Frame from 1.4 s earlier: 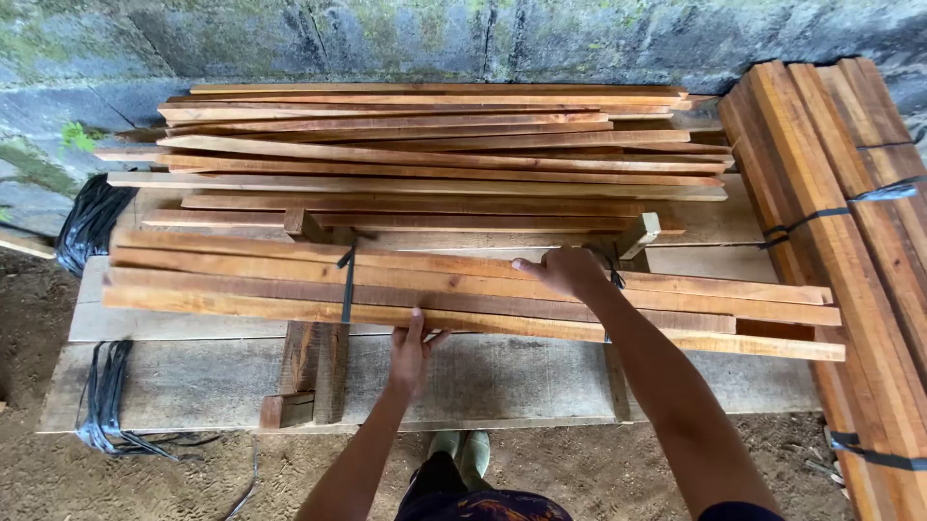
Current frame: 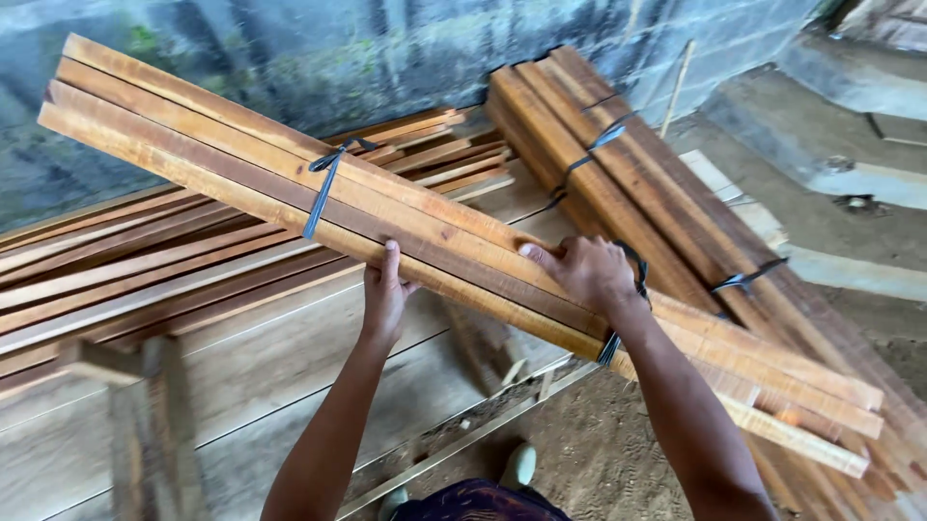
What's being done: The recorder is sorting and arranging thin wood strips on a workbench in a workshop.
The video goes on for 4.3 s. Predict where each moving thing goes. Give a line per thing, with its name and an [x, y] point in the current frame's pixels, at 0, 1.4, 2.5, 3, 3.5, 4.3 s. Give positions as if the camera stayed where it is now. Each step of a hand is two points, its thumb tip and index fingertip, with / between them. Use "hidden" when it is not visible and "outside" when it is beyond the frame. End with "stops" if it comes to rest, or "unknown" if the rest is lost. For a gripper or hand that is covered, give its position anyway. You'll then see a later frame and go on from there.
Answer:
tied bundle of wood strips: [456, 256] [663, 215] [651, 201] [656, 201] [667, 192] [672, 189]
left hand: [393, 243]/[387, 240] [591, 187]/[570, 212] [591, 202]/[559, 197] [590, 202]/[563, 188] [641, 189]/[637, 168] [634, 200]/[626, 179]
right hand: [525, 247]/[559, 278] [687, 226]/[689, 265] [620, 254]/[645, 203] [620, 247]/[643, 204] [652, 203]/[665, 190] [655, 210]/[666, 198]

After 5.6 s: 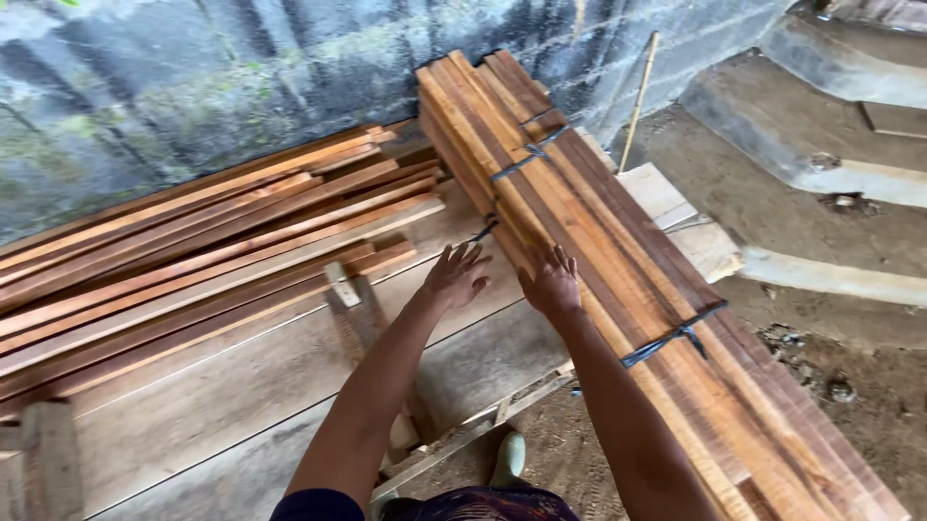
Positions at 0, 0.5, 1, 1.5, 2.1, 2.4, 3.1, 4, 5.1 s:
yellow-orange wood strip: hidden hidden [83, 242] [83, 242] [83, 242] [83, 242] [83, 242] [83, 242] [66, 252]
left hand: [491, 281]/[490, 260] [353, 317]/[353, 281] [185, 355]/[160, 314] [169, 409]/[140, 380] [64, 442]/[44, 413] [43, 441]/[26, 409] [102, 404]/[103, 376] [20, 299]/[9, 274] [38, 273]/[8, 272]
right hand: [515, 271]/[527, 245] [350, 304]/[375, 261] [241, 341]/[262, 284] [251, 351]/[248, 297] [193, 349]/[194, 298] [179, 335]/[179, 290] [233, 302]/[228, 278] [193, 210]/[189, 184] [153, 203]/[189, 186]

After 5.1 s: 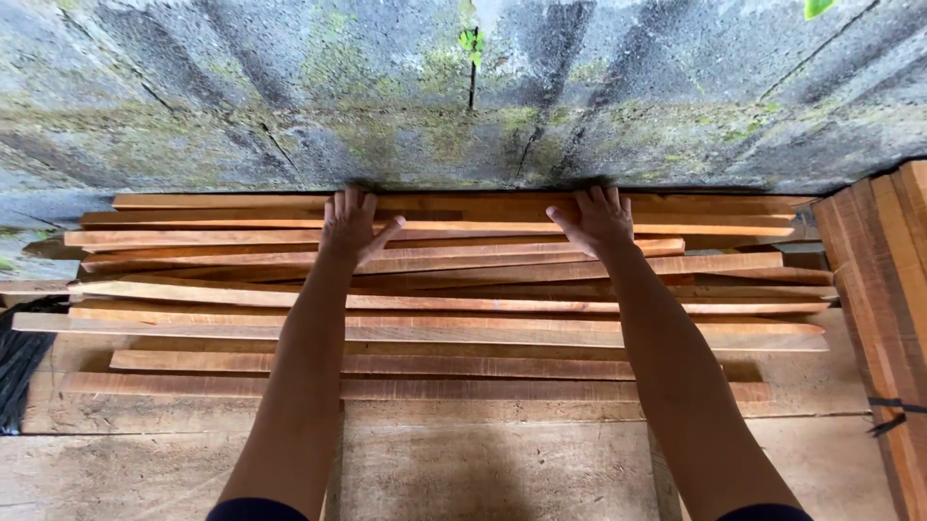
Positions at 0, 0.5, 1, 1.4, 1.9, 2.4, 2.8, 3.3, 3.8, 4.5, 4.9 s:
yellow-orange wood strip: [437, 221] [441, 225] [442, 269] [449, 296] [462, 319] [464, 364] [464, 377] [470, 378] [477, 384] [481, 449] outside
left hand: [399, 227]/[371, 209] [404, 222]/[383, 205] [407, 276]/[385, 246] [382, 276]/[371, 242] [389, 326]/[365, 282] [397, 380]/[383, 353] [395, 390]/[382, 358] [384, 406]/[385, 367] [378, 390]/[380, 378] [361, 457]/[351, 451] outside
right hand: [550, 213]/[577, 200] [547, 214]/[567, 202] [561, 290]/[583, 253] [553, 276]/[565, 244] [548, 321]/[577, 280] [555, 357]/[575, 330] [560, 395]/[573, 364] [575, 407]/[582, 368] [608, 412]/[608, 389] [677, 470]/[691, 466] outside

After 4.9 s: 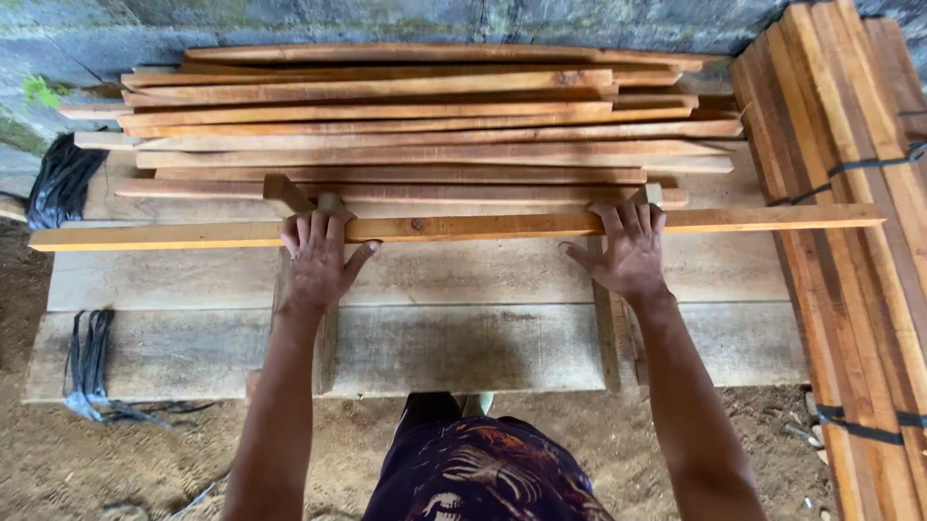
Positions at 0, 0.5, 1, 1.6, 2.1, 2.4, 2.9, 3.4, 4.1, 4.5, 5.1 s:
yellow-orange wood strip: [461, 227] [460, 304] [463, 356] [471, 374] [469, 373] [465, 374] [464, 367] [461, 355] [468, 373] [469, 370] [475, 361]
left hand: [377, 245]/[350, 219] [393, 314]/[370, 287] [401, 366]/[381, 344] [413, 371]/[404, 353] [455, 371]/[457, 351] [383, 376]/[368, 356] [391, 373]/[377, 347] [378, 354]/[368, 341] [402, 373]/[391, 353] [462, 363]/[467, 347] [375, 351]/[371, 337]
right hand: [568, 246]/[591, 210] [580, 311]/[595, 285] [564, 361]/[575, 340] [553, 375]/[567, 357] [495, 376]/[491, 353] [577, 379]/[586, 354] [568, 371]/[576, 346] [576, 360]/[585, 347] [561, 371]/[568, 351] [489, 377]/[489, 361] [599, 362]/[614, 342]

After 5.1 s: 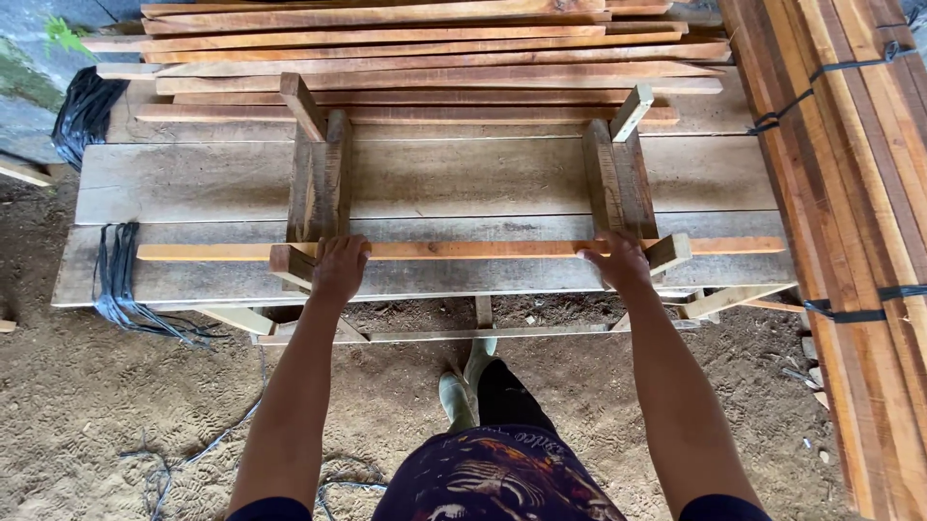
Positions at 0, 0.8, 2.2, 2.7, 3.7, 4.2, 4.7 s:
reddish-brown wood strip: [410, 114] [410, 114] [408, 81] [437, 71] [455, 78] [466, 188] [470, 239]
left hand: [367, 254]/[363, 241] [361, 251]/[357, 252] [376, 124]/[364, 97] [347, 117]/[345, 95] [348, 123]/[339, 84] [376, 216]/[362, 187] [381, 260]/[372, 237]
right hand: [582, 256]/[596, 239] [587, 241]/[598, 240] [507, 113]/[512, 92] [558, 92]/[562, 67] [574, 102]/[586, 69] [571, 206]/[583, 178] [571, 253]/[575, 227]

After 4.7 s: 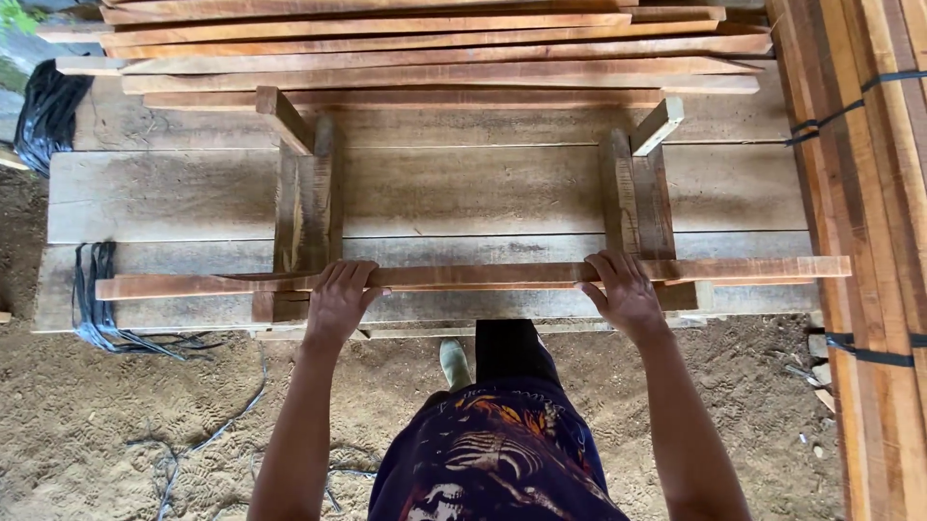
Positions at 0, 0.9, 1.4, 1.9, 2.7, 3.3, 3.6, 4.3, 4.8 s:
left hand: [382, 292]/[372, 268] [362, 292]/[357, 271] [373, 289]/[361, 263] [358, 293]/[352, 276] [364, 289]/[360, 270] [376, 273]/[367, 275] [376, 271]/[367, 271] [374, 201]/[374, 195] [359, 144]/[357, 134]
right hand: [583, 287]/[588, 259] [593, 290]/[594, 264] [589, 288]/[595, 262] [604, 292]/[606, 267] [620, 284]/[622, 260] [596, 276]/[614, 271] [595, 275]/[615, 273] [554, 171]/[560, 167] [535, 126]/[538, 110]

